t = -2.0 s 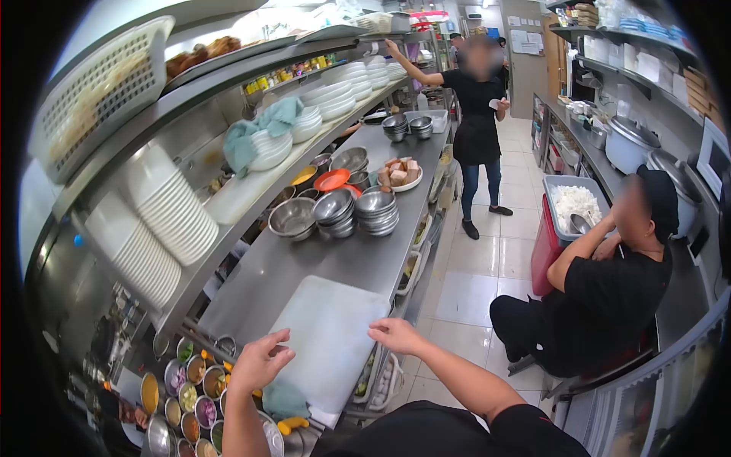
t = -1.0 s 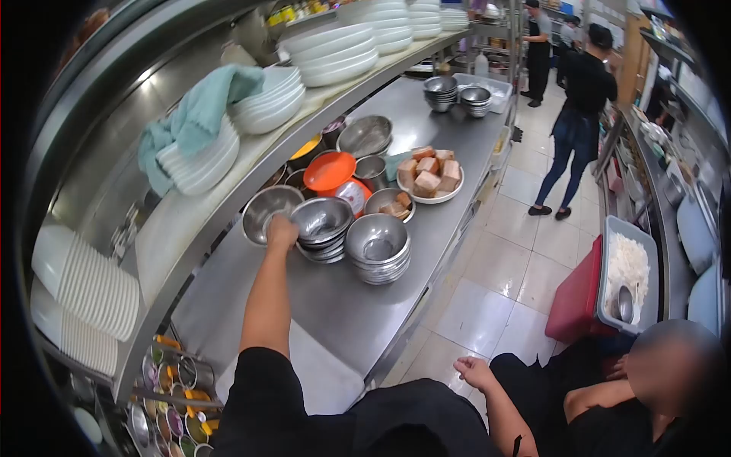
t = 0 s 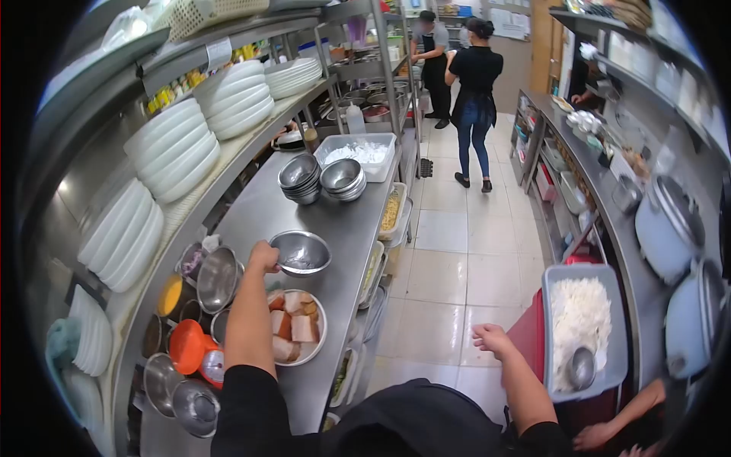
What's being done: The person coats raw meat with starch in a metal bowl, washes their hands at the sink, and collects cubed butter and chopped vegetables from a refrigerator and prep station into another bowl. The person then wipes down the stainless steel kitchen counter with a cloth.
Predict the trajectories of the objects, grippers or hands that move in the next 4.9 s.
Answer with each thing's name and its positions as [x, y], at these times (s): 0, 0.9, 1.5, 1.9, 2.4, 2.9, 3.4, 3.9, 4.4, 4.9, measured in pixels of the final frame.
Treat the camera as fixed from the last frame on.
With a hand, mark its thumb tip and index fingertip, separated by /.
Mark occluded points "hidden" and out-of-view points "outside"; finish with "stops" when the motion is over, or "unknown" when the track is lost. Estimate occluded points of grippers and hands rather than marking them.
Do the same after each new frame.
stainless steel mixing bowl: [299, 252] [367, 114] [343, 93] [331, 93] [332, 98] [334, 101] [347, 95] [357, 95] [364, 96] [330, 172]
raw meat pieces: hidden hidden hidden hidden hidden hidden [347, 96] [353, 93] [369, 94] [330, 185]
left hand: [274, 255]/[274, 256] [355, 117]/[355, 120] [349, 90]/[344, 95] [340, 93]/[336, 98] [342, 96]/[337, 101] [344, 98]/[339, 103] [353, 98]/[349, 102] [363, 97]/[361, 100] [372, 102]/[374, 104] [346, 193]/[346, 195]
right hand: [474, 328]/[473, 332] [420, 109]/[422, 112] [356, 102]/[354, 102] [350, 110]/[347, 110] [350, 109]/[346, 109] [347, 93]/[341, 94] [349, 96]/[339, 94] [356, 96]/[346, 93] [367, 90]/[359, 85] [389, 109]/[382, 108]

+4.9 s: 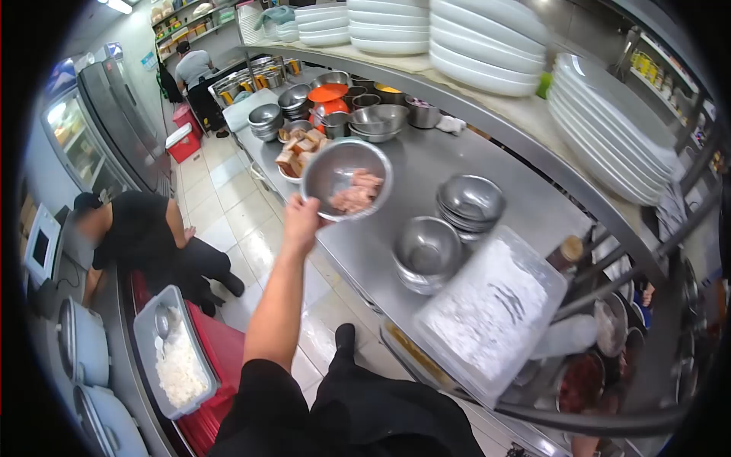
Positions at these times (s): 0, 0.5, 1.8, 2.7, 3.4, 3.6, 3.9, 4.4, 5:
stainless steel mixing bowl: [347, 179] hidden [316, 84] [318, 84] [315, 83] [316, 83] [319, 87] [319, 100] [435, 161]
raw meat pieces: [356, 192] hidden [316, 89] [316, 87] [314, 87] [314, 87] [320, 89] [327, 102] [441, 167]

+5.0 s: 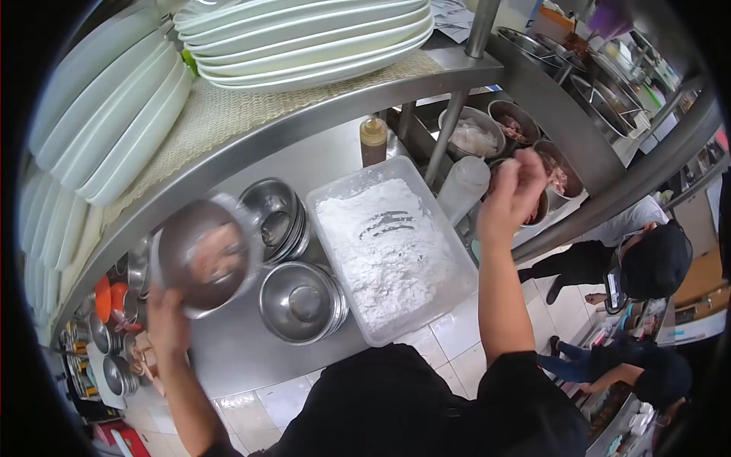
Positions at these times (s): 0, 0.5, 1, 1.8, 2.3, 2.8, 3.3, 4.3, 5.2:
stainless steel mixing bowl: [206, 256] [388, 195] [307, 206] [216, 276] [168, 298] [166, 305] [200, 332] outside hidden
raw meat pieces: [215, 251] [375, 198] [355, 235] [355, 224] [362, 231] [369, 240] [362, 230] [143, 453] hidden
left hand: [176, 289]/[175, 267] [356, 201]/[358, 158] [275, 214]/[279, 161] [196, 281]/[174, 233] [167, 303]/[158, 274] [159, 314]/[154, 287] [197, 345]/[191, 322] outside unknown
right hand: [502, 164]/[516, 152] [352, 208]/[355, 192] [347, 246]/[351, 234] [347, 234]/[355, 216] [353, 239]/[359, 222] [365, 251]/[364, 231] [353, 229]/[348, 212] [145, 454]/[138, 452] unknown

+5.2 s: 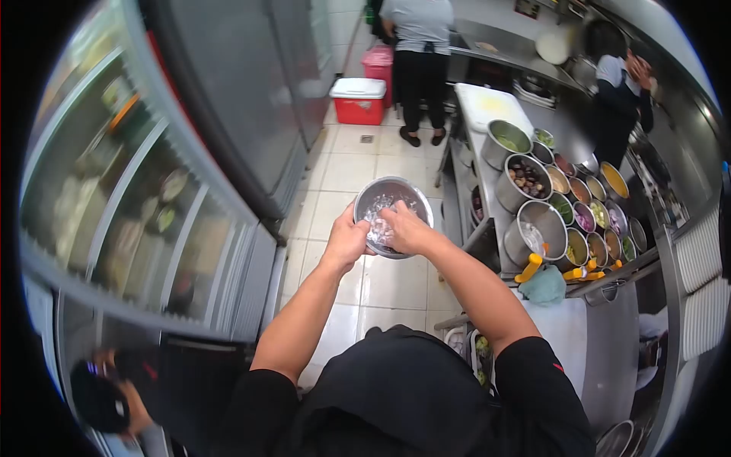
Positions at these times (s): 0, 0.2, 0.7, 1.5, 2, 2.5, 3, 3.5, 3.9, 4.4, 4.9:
stainless steel mixing bowl: [393, 216] [432, 150] [463, 82] [494, 85] [542, 111] [462, 24] hidden hidden hidden hidden hidden
raw meat pieces: [382, 222] [415, 164] [458, 102] [494, 110] [542, 125] hidden hidden hidden hidden hidden hidden
left hand: [367, 227]/[371, 202] [404, 163]/[409, 150] [449, 95]/[452, 91] [484, 87]/[486, 92] [400, 81]/[397, 85] [346, 100]/[342, 104] [365, 49]/[364, 53] [354, 48]/[353, 52] [380, 27]/[382, 31] [428, 24]/[432, 22] [434, 23]/[436, 27]
right hand: [392, 237]/[386, 216] [423, 172]/[424, 154] [462, 104]/[462, 96] [496, 111]/[498, 108] [537, 122]/[543, 125] [446, 34]/[445, 36] [367, 19]/[366, 20] [378, 16]/[377, 16] [420, 13]/[420, 13] [440, 21]/[440, 22] [435, 22]/[434, 23]

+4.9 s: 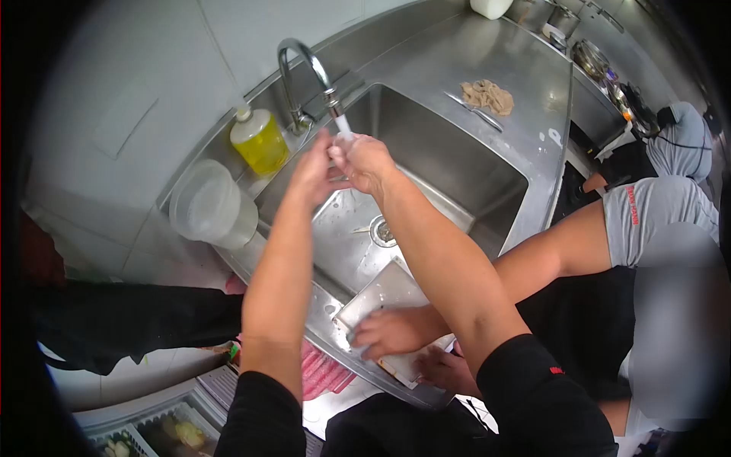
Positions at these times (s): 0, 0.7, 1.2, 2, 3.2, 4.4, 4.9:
left hand: [331, 134]/[343, 144] [352, 133]/[373, 130] [345, 135]/[361, 140] [246, 325]/[254, 315] [570, 418]/[572, 408] unknown
right hand: [338, 131]/[333, 137] [359, 111]/[350, 123] [338, 141]/[338, 151] [318, 107]/[311, 107] [570, 447]/[572, 445] outside unknown

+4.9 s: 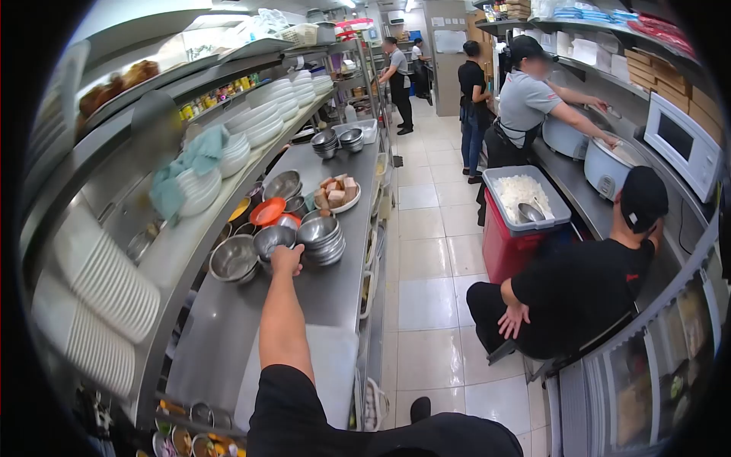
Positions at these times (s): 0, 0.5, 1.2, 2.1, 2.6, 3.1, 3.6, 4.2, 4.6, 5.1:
stainless steel mixing bowl: hidden hidden [433, 279] [438, 217] [577, 213] [650, 271] [683, 323] [707, 325] hidden hidden

